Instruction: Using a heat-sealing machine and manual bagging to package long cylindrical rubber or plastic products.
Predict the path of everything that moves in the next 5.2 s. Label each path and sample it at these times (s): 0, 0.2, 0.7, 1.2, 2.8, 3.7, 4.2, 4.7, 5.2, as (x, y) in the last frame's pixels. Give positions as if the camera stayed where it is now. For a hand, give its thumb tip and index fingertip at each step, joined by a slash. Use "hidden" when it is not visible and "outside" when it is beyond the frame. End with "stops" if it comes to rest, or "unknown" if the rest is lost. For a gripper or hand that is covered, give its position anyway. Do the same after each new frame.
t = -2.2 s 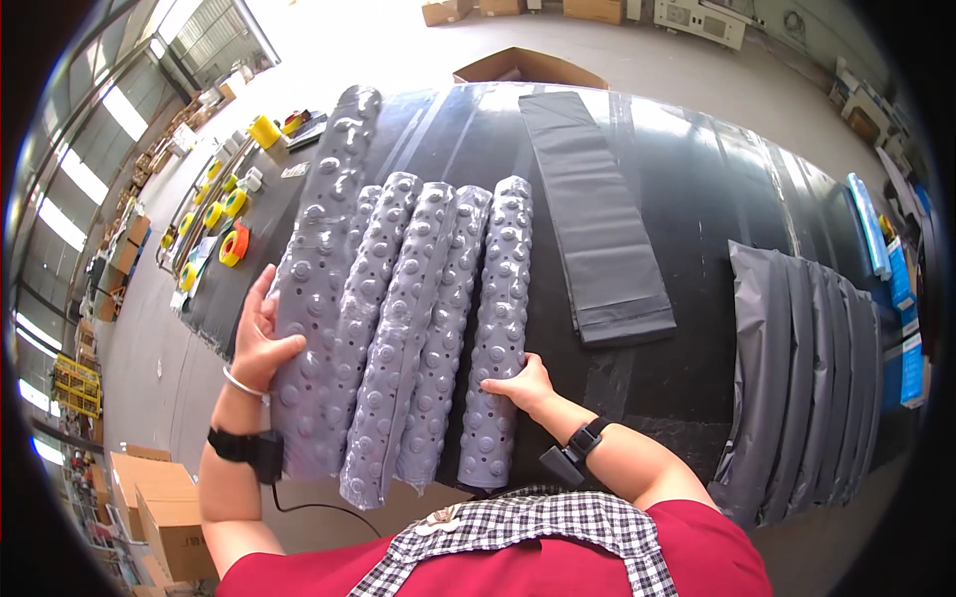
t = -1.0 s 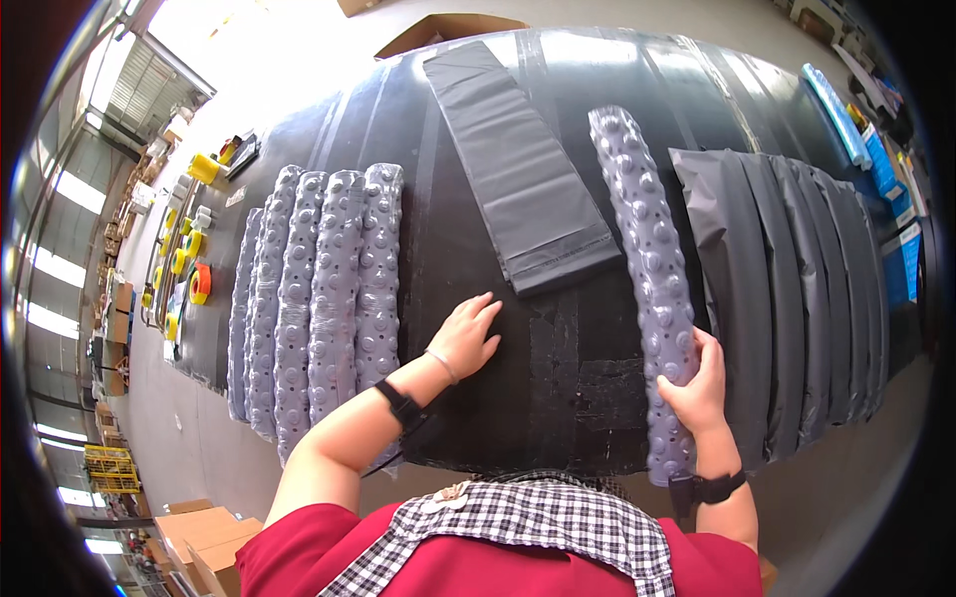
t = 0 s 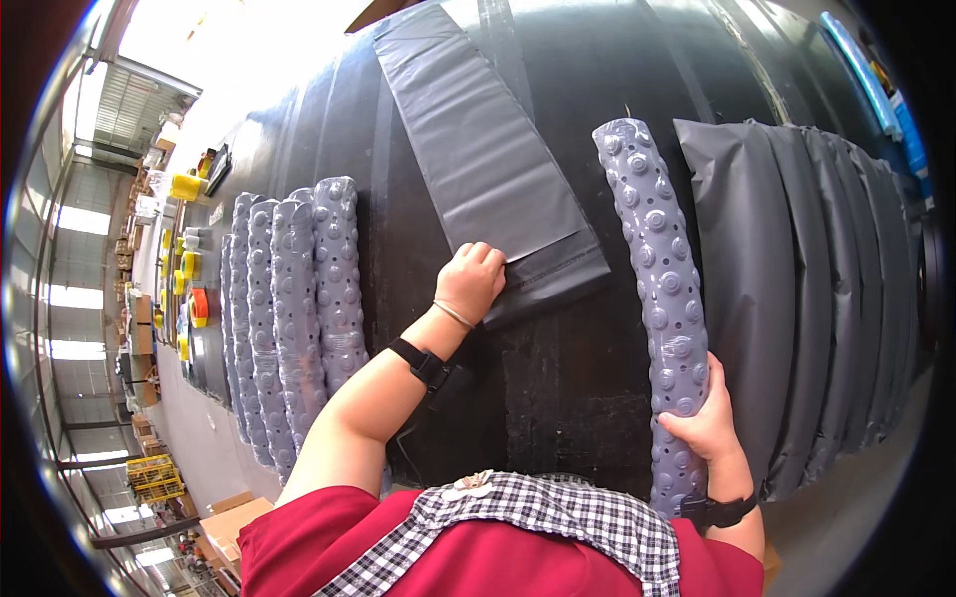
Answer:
rolled gray suction-cup mat: (669, 306) (652, 315) (572, 349) (531, 309) (610, 353) hidden hidden hidden hidden
gray plastic mailer bag: (481, 161) (470, 151) (468, 135) (451, 133) (618, 320) (582, 300) (578, 295) (575, 310) (601, 344)
left hand: (501, 268)/(498, 266) (493, 255)/(491, 251) (480, 237)/(478, 235) (468, 223)/(464, 222) (553, 459)/(542, 451) (528, 339)/(520, 344) (524, 345)/(524, 355) (519, 352)/(521, 355) (550, 394)/(550, 399)
right hand: (663, 417)/(703, 354) (656, 473)/(690, 395) (612, 491)/(649, 430) (537, 385)/(579, 319) (567, 497)/(568, 474) (599, 435)/(614, 430) (612, 432)/(623, 431) (596, 461)/(614, 463) (634, 474)/(645, 477)

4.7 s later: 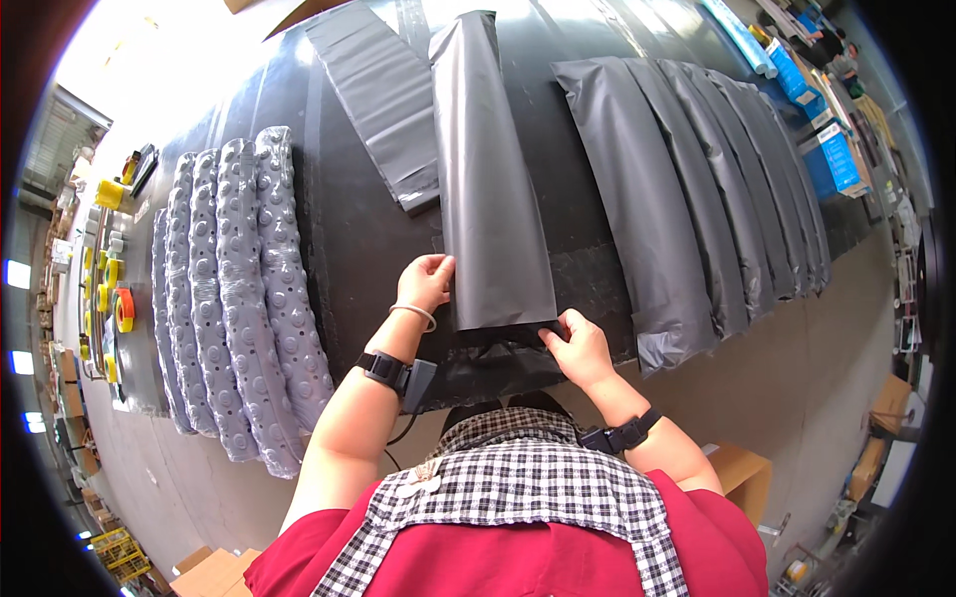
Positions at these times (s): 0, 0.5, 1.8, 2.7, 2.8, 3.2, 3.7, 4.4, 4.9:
gray plastic mailer bag: (490, 182) (517, 208) (520, 230) (511, 209) (509, 201) (507, 217) (508, 229) (516, 194) (598, 194)
left hand: (446, 253)/(448, 261) (481, 287)/(483, 295) (453, 353)/(460, 328) (488, 343)/(488, 335) (490, 336)/(492, 326) (471, 348)/(486, 356) (484, 334)/(480, 355) (540, 287)/(494, 236) (625, 304)/(588, 240)
right hand: (542, 331)/(560, 332) (583, 350)/(596, 354) (679, 439)/(686, 417) (579, 326)/(579, 321) (572, 315)/(572, 305) (571, 331)/(574, 328) (570, 310)/(585, 328) (524, 356)/(566, 290) (610, 353)/(656, 296)

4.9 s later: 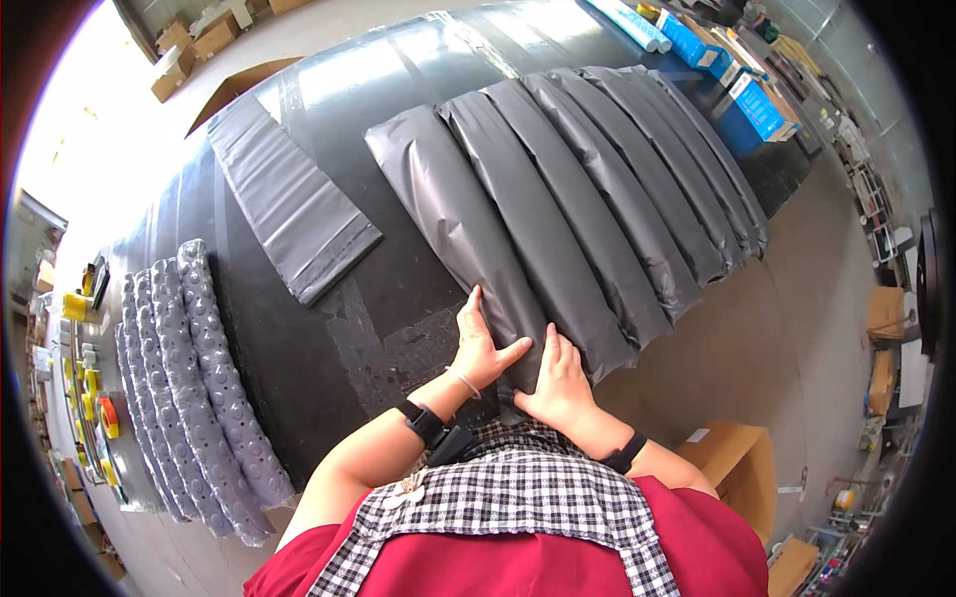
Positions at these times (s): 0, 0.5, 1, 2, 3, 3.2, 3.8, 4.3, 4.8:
rolled gray suction-cup mat: (218, 381) (218, 381) (218, 381) (221, 363) (320, 361) (302, 356) (299, 347) (302, 344) (318, 351)
rolled gray suction-cup mat: (182, 403) (182, 403) (182, 403) (182, 403) (182, 403) (182, 403) (182, 403) (182, 403) (218, 371)
gray plastic mailer bag: (466, 242) (464, 257) (463, 244) (444, 239) stops
left hand: (523, 340)/(471, 287) (482, 394)/(483, 347) (263, 404)/(222, 373) (231, 431)/(178, 397) (285, 290)/(246, 270) (305, 314)/(264, 288) (284, 326)/(252, 288) (271, 319)/(253, 286) (277, 428)/(256, 386)
right hand: (517, 392)/(553, 325) (511, 236)/(500, 206) (477, 243)/(477, 196) (236, 394)/(257, 371) (405, 436)/(394, 379) (407, 437)/(395, 377) (411, 439)/(400, 374) (410, 438)/(399, 373) (406, 428)/(400, 363)

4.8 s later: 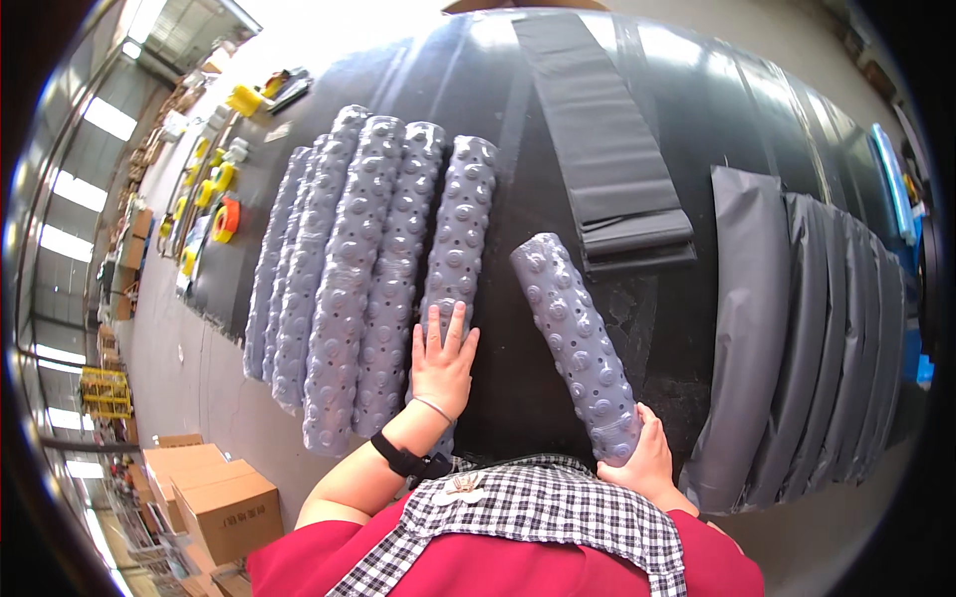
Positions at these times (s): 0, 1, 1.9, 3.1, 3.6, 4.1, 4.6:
rolled gray suction-cup mat: (578, 343) (725, 374) (649, 333) (602, 346) (576, 313) hidden hidden
rolled gray suction-cup mat: (450, 291) (424, 283) stops
gray plastic mailer bag: (605, 137) (643, 141) (578, 142) (576, 131) (577, 132) (648, 302) (683, 273)
stack of flat gray mailer bags: (606, 145) (629, 151) (561, 153) stops
left hand: (466, 377)/(477, 327) (627, 301)/(628, 271) (544, 251)/(549, 234) (551, 243)/(545, 231) (547, 233)/(543, 228) (535, 437)/(538, 432) (584, 380)/(571, 380)
right hand: (606, 463)/(645, 406) (692, 499)/(722, 447) (636, 456)/(696, 409) (588, 399)/(640, 370) (617, 238)/(629, 242) (602, 479)/(614, 482) (659, 412)/(667, 419)

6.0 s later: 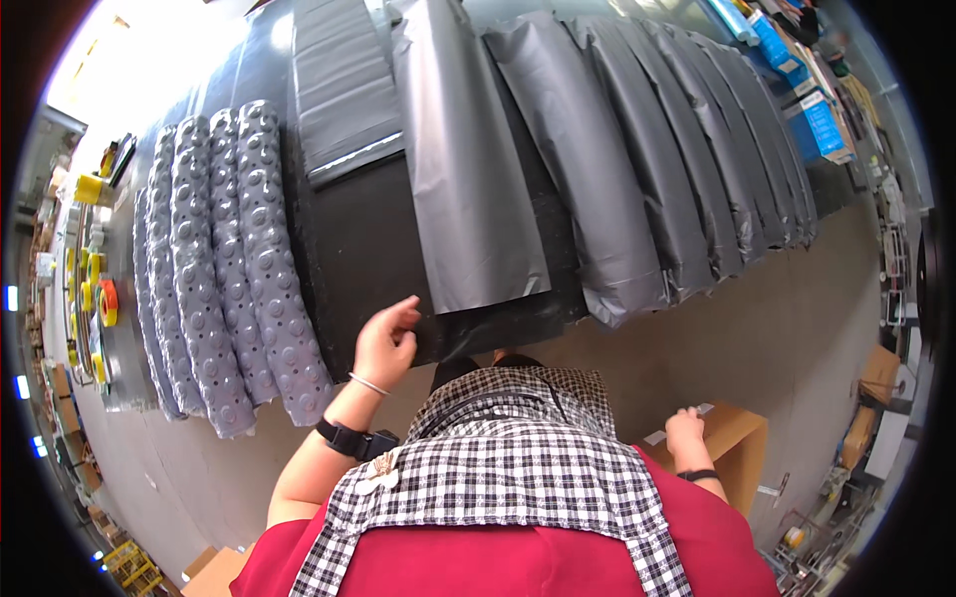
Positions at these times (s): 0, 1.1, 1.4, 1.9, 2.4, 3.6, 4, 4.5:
rolled gray suction-cup mat: (273, 269) (273, 269) (273, 269) (273, 269) (273, 269) (303, 257) (351, 227) (434, 194)
gray plastic mailer bag: (471, 172) (461, 165) (460, 180) (454, 191) (452, 178) (538, 150) stops
left hand: (411, 334)/(417, 301) (430, 316)/(434, 321) (416, 325)/(425, 341) (428, 314)/(419, 336) (494, 295)/(424, 245) (333, 321)/(282, 308) (331, 302)/(321, 278) (343, 157)/(341, 149)
right hand: (641, 403)/(641, 397) (533, 304)/(540, 305) (538, 310)/(544, 324) (510, 292)/(524, 314) (522, 331)/(545, 329) (494, 271)/(488, 253) (340, 275)/(378, 214) (458, 317)/(484, 240)

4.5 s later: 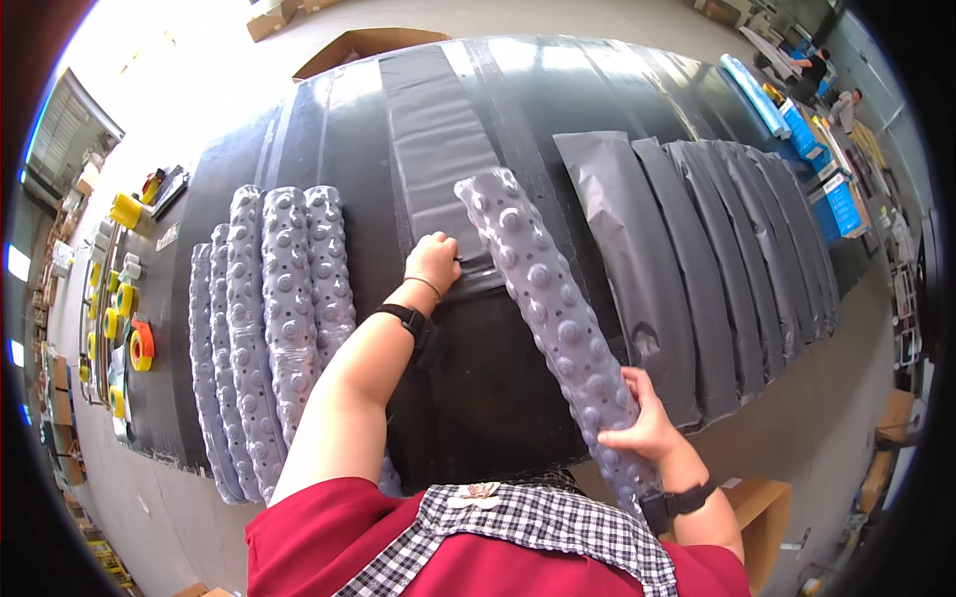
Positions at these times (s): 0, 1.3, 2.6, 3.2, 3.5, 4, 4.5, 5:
rolled gray suction-cup mat: (560, 321) (526, 347) (538, 372) hidden hidden hidden hidden hidden
gray plastic mailer bag: (445, 167) (443, 161) (503, 257) (493, 265) (476, 272) (494, 287) (496, 307) (495, 302)
left hand: (455, 264)/(452, 256) (440, 237)/(420, 227) (510, 408)/(499, 406) (522, 444)/(517, 442) (477, 420)/(472, 412) (464, 390)/(463, 395) (498, 445)/(494, 440) (482, 453)/(481, 436)
right hand: (596, 439)/(613, 371) (559, 424)/(580, 369) (592, 415)/(595, 412) (522, 395)/(512, 374) (536, 422)/(536, 408) (575, 398)/(585, 396) (521, 461)/(520, 449) (615, 455)/(611, 458)

